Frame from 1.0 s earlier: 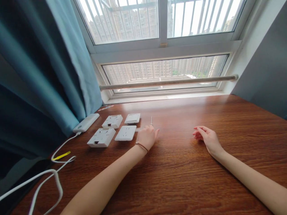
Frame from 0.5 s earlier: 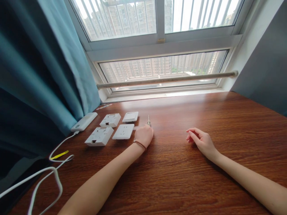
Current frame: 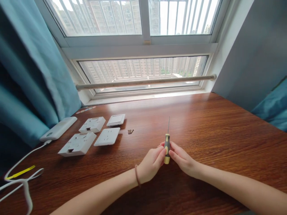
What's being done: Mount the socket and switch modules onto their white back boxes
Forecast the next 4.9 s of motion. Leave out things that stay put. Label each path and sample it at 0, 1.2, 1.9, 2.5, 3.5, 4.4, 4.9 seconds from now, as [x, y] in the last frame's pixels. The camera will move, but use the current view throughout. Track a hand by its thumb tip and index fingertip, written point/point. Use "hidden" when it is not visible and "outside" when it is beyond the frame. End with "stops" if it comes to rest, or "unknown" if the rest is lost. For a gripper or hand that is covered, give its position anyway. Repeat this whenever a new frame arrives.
yellow and grey screwdriver: [167, 143] [198, 120] [198, 121] [190, 125] stops
white and grey socket module: [107, 136] [107, 136] [107, 136] [109, 136] [137, 143] [165, 137] [164, 138]
white socket cover frame: [107, 136] [107, 136] [107, 136] [109, 136] [137, 143] [165, 137] [164, 138]
left hand: [168, 149]/[168, 161] [172, 166]/[173, 166] [164, 153]/[165, 154] [102, 136]/[99, 131] [127, 144]/[127, 137] [163, 135]/[159, 131] [162, 136]/[159, 131]
right hand: [168, 152]/[162, 150] [198, 122]/[203, 122] [199, 124]/[203, 123] [144, 138]/[145, 138] [145, 144]/[143, 139] [172, 137]/[172, 135] [170, 149]/[163, 140]

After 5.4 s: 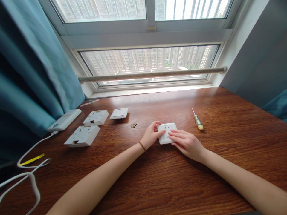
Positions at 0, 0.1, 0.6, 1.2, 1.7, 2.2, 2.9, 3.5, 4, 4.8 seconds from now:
white and grey socket module: [168, 133] [168, 133] [167, 133] [167, 134] [167, 134] [168, 134] [169, 135] [169, 135] [169, 135] [173, 130]
white socket cover frame: [168, 133] [168, 133] [167, 133] [167, 133] [169, 128] [183, 115] [182, 117] [182, 119] [184, 117] [186, 118]
left hand: [166, 131]/[163, 126] [166, 131]/[163, 126] [161, 124]/[163, 124] [159, 123]/[162, 126] [160, 123]/[163, 126] [161, 126]/[163, 127] [162, 128]/[162, 126] [163, 128]/[163, 126] [163, 128]/[163, 126] [150, 125]/[150, 120]
right hand: [174, 143]/[166, 138] [174, 143]/[166, 138] [174, 142]/[167, 137] [174, 141]/[169, 138] [176, 138]/[172, 134] [191, 119]/[190, 119] [187, 123]/[184, 124] [187, 124]/[184, 127] [188, 123]/[184, 123] [179, 131]/[175, 126]

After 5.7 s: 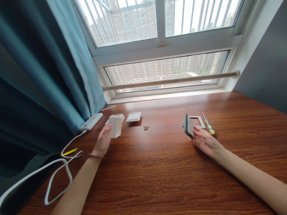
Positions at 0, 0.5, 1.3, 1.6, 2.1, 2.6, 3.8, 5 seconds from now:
white and grey socket module: [189, 127] [188, 130] [187, 127] [189, 127] [186, 130] [185, 131] [181, 132] [181, 137]
white back box: [149, 131] [174, 129] [179, 133] [180, 132] [181, 138] hidden [182, 142] [182, 144]
right hand: [193, 131]/[191, 127] [193, 132]/[188, 126] [193, 131]/[189, 126] [194, 129]/[191, 125] [192, 131]/[189, 127] [191, 132]/[188, 128] [190, 139]/[186, 123] [192, 148]/[185, 128]

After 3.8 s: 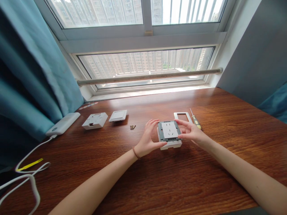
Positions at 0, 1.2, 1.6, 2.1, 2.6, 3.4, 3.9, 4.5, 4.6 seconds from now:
yellow and grey screwdriver: [196, 121] [196, 121] [196, 121] [196, 121] [196, 121] [194, 117] [200, 111] [198, 113] [199, 113]
white and grey socket module: [169, 130] [169, 135] [169, 136] [171, 137] [172, 137] [175, 139] stops
white back box: [170, 141] [170, 142] [170, 143] [171, 144] [173, 145] [176, 147] stops
left hand: [167, 143]/[161, 122] [166, 150]/[162, 128] [167, 150]/[163, 128] [169, 152]/[164, 129] [171, 154]/[164, 131] [173, 156]/[166, 131] [142, 121]/[142, 122] [131, 127]/[129, 130] [131, 127]/[128, 130]
right hand: [178, 137]/[174, 120] [179, 146]/[172, 126] [181, 147]/[173, 127] [183, 149]/[175, 128] [185, 148]/[176, 129] [194, 120]/[195, 118] [201, 112]/[196, 107] [192, 116]/[195, 108] [191, 116]/[195, 108]

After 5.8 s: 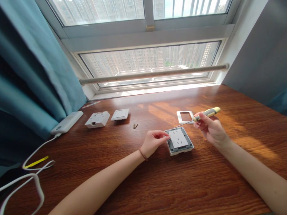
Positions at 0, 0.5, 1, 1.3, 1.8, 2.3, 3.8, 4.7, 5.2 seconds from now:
yellow and grey screwdriver: [201, 116] [201, 117] [191, 109] [191, 112] [187, 116] [180, 117] [185, 120] [188, 122] [184, 122]
left hand: [170, 137]/[169, 137] [171, 138]/[170, 139] [171, 139]/[170, 139] [172, 139]/[170, 139] [172, 138]/[170, 139] [173, 140]/[170, 140] [177, 156]/[169, 129] [179, 155]/[171, 131] [179, 155]/[171, 131]
right hand: [199, 114]/[198, 116] [198, 116]/[197, 118] [183, 110]/[187, 112] [182, 114]/[187, 117] [180, 119]/[185, 122] [182, 121]/[182, 111] [184, 124]/[185, 107] [182, 124]/[188, 117] [183, 125]/[184, 115]

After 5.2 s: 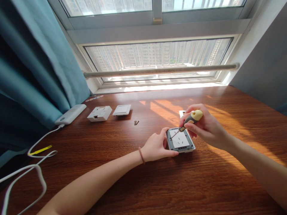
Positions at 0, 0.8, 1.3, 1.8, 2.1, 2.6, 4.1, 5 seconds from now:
right hand: [186, 125]/[188, 114] [184, 129]/[183, 115] [185, 127]/[183, 115] [180, 127]/[184, 118] [183, 127]/[185, 119] [181, 129]/[180, 114] [187, 119]/[192, 114] [188, 122]/[187, 102]

